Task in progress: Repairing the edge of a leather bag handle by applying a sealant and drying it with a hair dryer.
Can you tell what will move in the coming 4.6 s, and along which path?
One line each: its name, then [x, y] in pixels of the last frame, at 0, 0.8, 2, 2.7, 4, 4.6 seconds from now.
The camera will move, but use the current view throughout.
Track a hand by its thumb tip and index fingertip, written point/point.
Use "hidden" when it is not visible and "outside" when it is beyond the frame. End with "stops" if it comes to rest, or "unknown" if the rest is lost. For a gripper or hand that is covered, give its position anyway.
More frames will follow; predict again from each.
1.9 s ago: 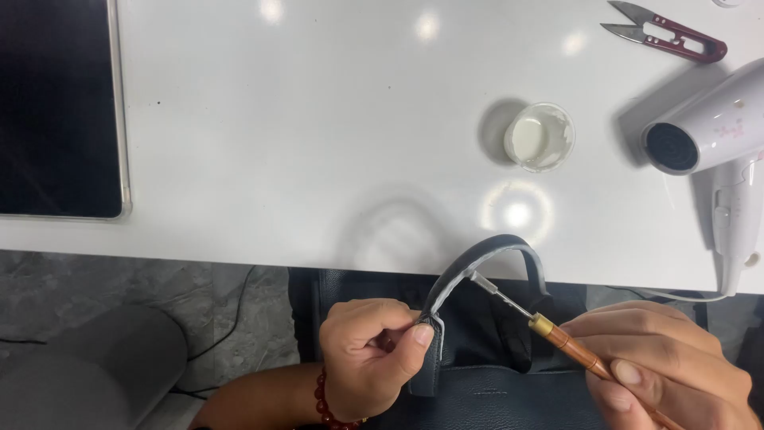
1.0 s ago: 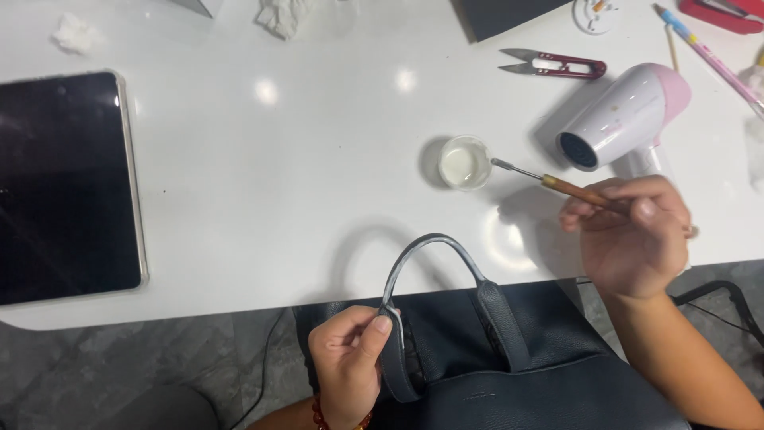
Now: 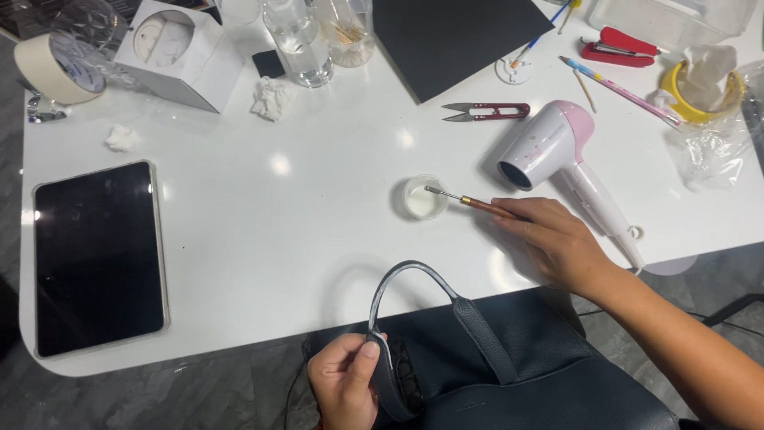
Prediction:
dark navy leather bag: [477, 364] [439, 377] [385, 364] [502, 361] [484, 368] [447, 413]
wooden-handled sealant applicator: [483, 207] [485, 208] [505, 201] stops
crumpled white tissue ball: [271, 99] [271, 99] [285, 116] [337, 117] stops
left hand: [374, 344]/[382, 344] [367, 344]/[379, 356] [341, 346]/[352, 353] [368, 346]/[366, 342] [414, 342]/[419, 353] [396, 349]/[405, 358]
right hand: [508, 238]/[494, 219] [510, 230]/[505, 215] [270, 117]/[265, 112] [455, 95]/[456, 60] unknown

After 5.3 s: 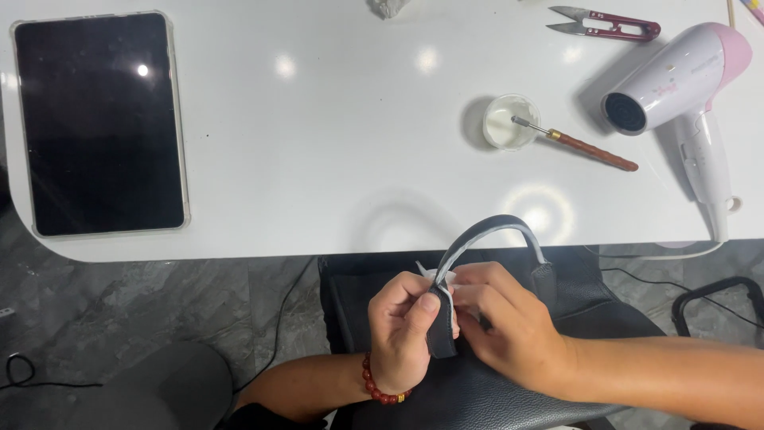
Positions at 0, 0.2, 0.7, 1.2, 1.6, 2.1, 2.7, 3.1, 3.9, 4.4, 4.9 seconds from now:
dark navy leather bag: [489, 346] [477, 353] [478, 348] [480, 345] [465, 348] [458, 348] [465, 340] [481, 341] [472, 336] [463, 328] [453, 327]
white tissue sheet: [444, 293] [465, 307] [476, 306] [525, 293] [463, 260] [455, 276] [473, 324] [537, 293] [513, 282] [486, 285] [467, 297]
left hand: [429, 297]/[442, 301] [425, 292]/[434, 299] [429, 288]/[438, 299] [438, 300]/[437, 306] [437, 305]/[437, 309] [437, 323]/[440, 316] [439, 320]/[435, 316] [440, 306]/[435, 317] [453, 319]/[435, 324] [457, 321]/[442, 315] [457, 329]/[442, 313]
right hand: [457, 316]/[455, 297] [472, 318]/[466, 307] [488, 311]/[483, 289] [516, 285]/[531, 250] [470, 268]/[472, 239] [460, 298]/[462, 274] [508, 354]/[491, 327] [583, 314]/[569, 277] [525, 300]/[520, 278] [504, 302]/[493, 280] [495, 318]/[477, 305]

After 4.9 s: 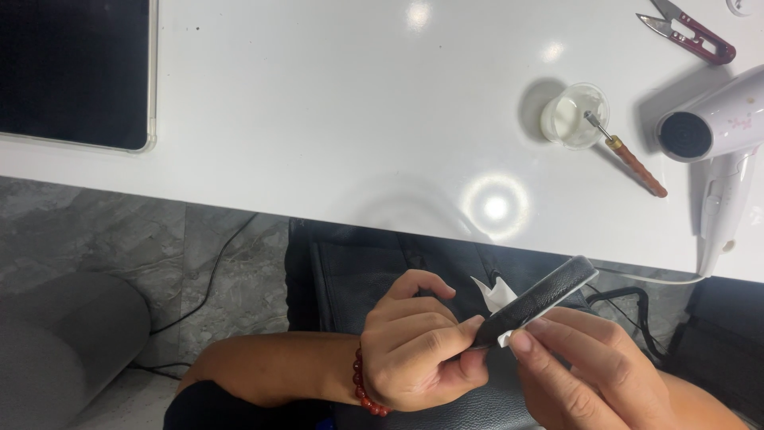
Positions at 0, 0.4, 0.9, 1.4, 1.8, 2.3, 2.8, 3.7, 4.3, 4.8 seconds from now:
dark navy leather bag: [492, 346] [494, 348] [498, 352] [506, 353] [507, 348] [501, 345] [491, 341] [488, 337] [492, 343] [490, 345]
white tissue sheet: [501, 308] [541, 333] [539, 320] [555, 309] [562, 285] [544, 276] [549, 311] [589, 345] [588, 321] [587, 347]
left hand: [497, 350]/[481, 327] [485, 326]/[474, 322] [464, 301]/[457, 315] [463, 305]/[456, 318] [470, 314]/[461, 322] [486, 336]/[475, 336] [492, 355]/[482, 348] [499, 352]/[488, 341] [481, 321]/[470, 322] [458, 295]/[461, 302]
right hand: [525, 335]/[523, 325] [541, 356]/[553, 343] [572, 332]/[575, 314] [544, 331]/[574, 315] [559, 315]/[585, 313] [548, 310]/[558, 305] [529, 353]/[552, 347] [583, 376]/[618, 363] [603, 354]/[609, 313] [624, 339]/[604, 312]

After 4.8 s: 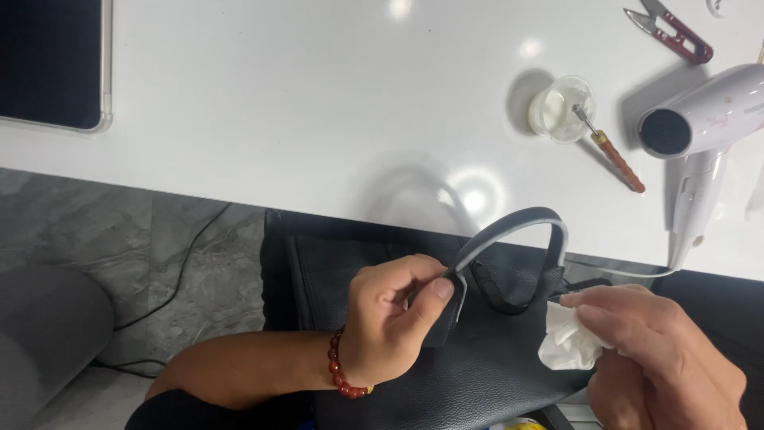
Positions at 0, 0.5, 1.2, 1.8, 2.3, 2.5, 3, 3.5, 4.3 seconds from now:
dark navy leather bag: [477, 334] [479, 345] [481, 342] [479, 346] [477, 349] [479, 350] [480, 349] [477, 350] [501, 331]
white tissue sheet: [573, 337] [588, 313] [559, 256] [519, 276] [501, 300] [501, 312] [527, 293] [511, 340] [637, 271]
left hand: [447, 284]/[450, 292] [435, 275]/[449, 291] [448, 298]/[459, 310] [451, 311]/[456, 324] [455, 314]/[457, 327] [457, 317]/[460, 329] [464, 327]/[459, 333] [457, 314]/[459, 321] [442, 302]/[431, 326]
right hand: [610, 328]/[591, 302] [572, 356]/[594, 324] [539, 272]/[569, 280] [504, 293]/[529, 293] [494, 321]/[519, 319] [502, 332]/[514, 331] [518, 325]/[537, 316] [511, 373]/[530, 362] [613, 292]/[638, 277]

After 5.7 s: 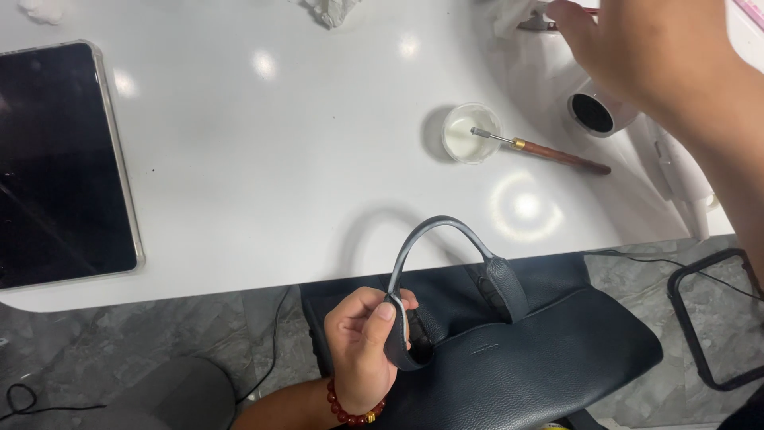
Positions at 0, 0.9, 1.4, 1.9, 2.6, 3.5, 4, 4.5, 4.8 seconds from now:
dark navy leather bag: [477, 337] [477, 338] [475, 339] [474, 341] [473, 340] [480, 330] [482, 317] [477, 318] [484, 319]
wooden-handled sealant applicator: [541, 150] [570, 132] [553, 82] [550, 90] [557, 115] [606, 111] [625, 115] [630, 110] [655, 93]
left hand: [385, 306]/[400, 313] [391, 316]/[403, 324] [389, 318]/[400, 329] [387, 315]/[399, 322] [390, 315]/[400, 321] [411, 276]/[412, 279] [422, 329]/[412, 325] outside/[411, 408] outside/[380, 429]

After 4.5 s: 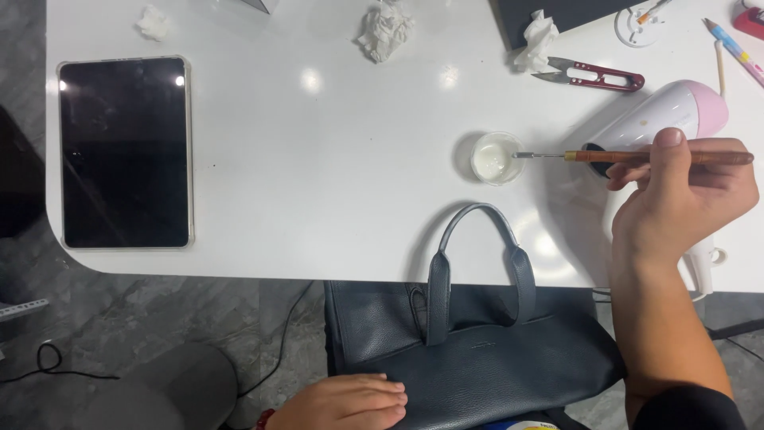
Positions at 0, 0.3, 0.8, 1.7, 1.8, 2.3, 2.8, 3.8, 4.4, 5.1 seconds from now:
dark navy leather bag: [475, 340] [479, 339] [497, 353] stops
wooden-handled sealant applicator: [630, 156] [647, 142] [641, 161] [637, 165] [630, 169] [622, 177] [617, 183] [617, 205] [623, 187] [622, 193]
crumpled white tissue ball: [384, 32] [384, 32] [384, 32] [459, 62] [488, 100] [524, 145] [501, 147] [504, 156] [465, 131] [506, 155]
left hand: outside/[397, 410] outside/[365, 416] outside [445, 68]/[445, 67] [464, 101]/[467, 100] [493, 169]/[513, 136] [485, 147]/[485, 132] [493, 185]/[507, 158] [464, 142]/[462, 127] [492, 168]/[503, 147]
right hand: [675, 127]/[670, 156] [678, 118]/[682, 140] [681, 148]/[684, 160] [701, 171]/[670, 177] [703, 173]/[669, 176] [670, 187]/[652, 192] [671, 195]/[655, 198] [655, 212]/[651, 212] [687, 191]/[654, 207] [686, 193]/[654, 214]

